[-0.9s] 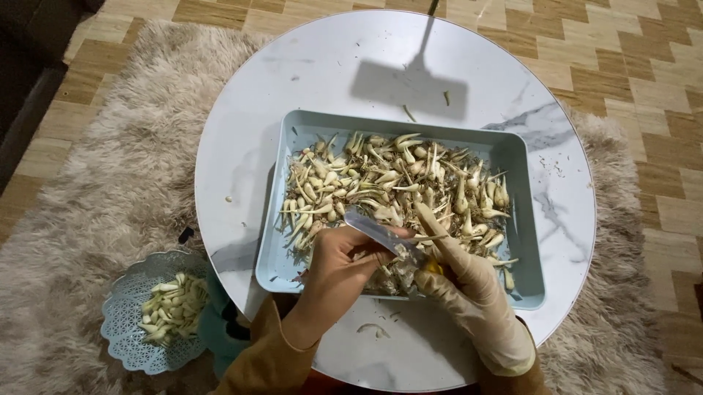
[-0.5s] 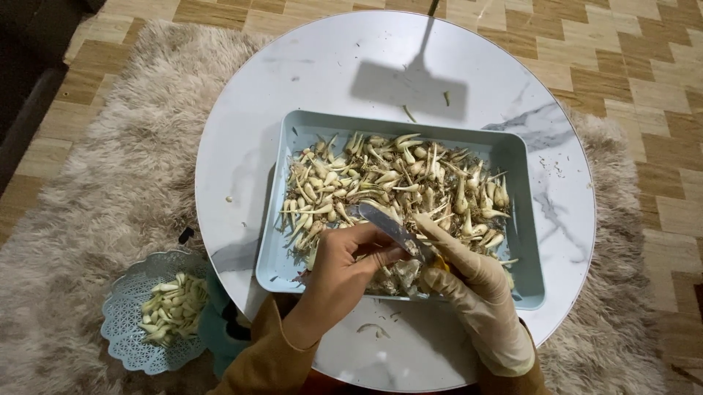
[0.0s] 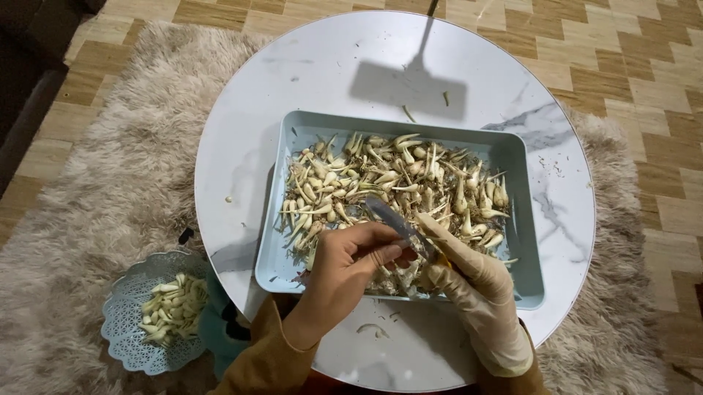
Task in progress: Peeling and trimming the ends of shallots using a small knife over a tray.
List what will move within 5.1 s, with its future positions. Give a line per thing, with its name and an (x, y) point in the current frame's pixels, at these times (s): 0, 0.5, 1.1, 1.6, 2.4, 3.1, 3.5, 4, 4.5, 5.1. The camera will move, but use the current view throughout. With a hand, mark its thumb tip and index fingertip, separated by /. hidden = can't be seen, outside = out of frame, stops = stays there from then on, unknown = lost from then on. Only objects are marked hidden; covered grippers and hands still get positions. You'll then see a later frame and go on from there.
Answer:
small knife with yellow handle: (414, 238) (414, 234) (418, 228) (403, 248) (447, 211) (420, 233) (431, 237) (412, 241) (418, 237) (418, 232)
left hand: (401, 252)/(409, 240) (399, 252)/(407, 237) (399, 250)/(407, 233) (394, 244)/(397, 229) (395, 254)/(394, 242) (397, 257)/(398, 247) (394, 239)/(394, 234) (400, 251)/(407, 251) (398, 243)/(405, 250) (395, 240)/(399, 244)
right hand: (429, 279)/(431, 226) (429, 277)/(432, 230) (433, 270)/(437, 226) (413, 284)/(429, 207) (450, 260)/(456, 212) (436, 278)/(439, 221) (437, 271)/(443, 213) (424, 282)/(430, 225) (427, 278)/(434, 231) (424, 273)/(434, 227)

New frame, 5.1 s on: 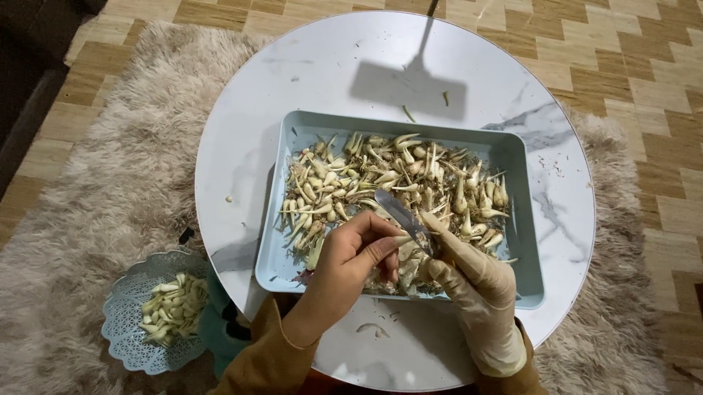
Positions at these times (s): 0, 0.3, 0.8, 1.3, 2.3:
small knife with yellow handle: (418, 233) (411, 243) (413, 255) (411, 255) (426, 234)
left hand: (396, 240)/(400, 244) (397, 249)/(404, 239) (395, 261)/(407, 252) (392, 270)/(412, 264) (403, 248)/(405, 243)
right hand: (425, 274)/(435, 228) (426, 284)/(431, 229) (427, 291)/(421, 246) (432, 288)/(433, 257) (435, 273)/(436, 225)

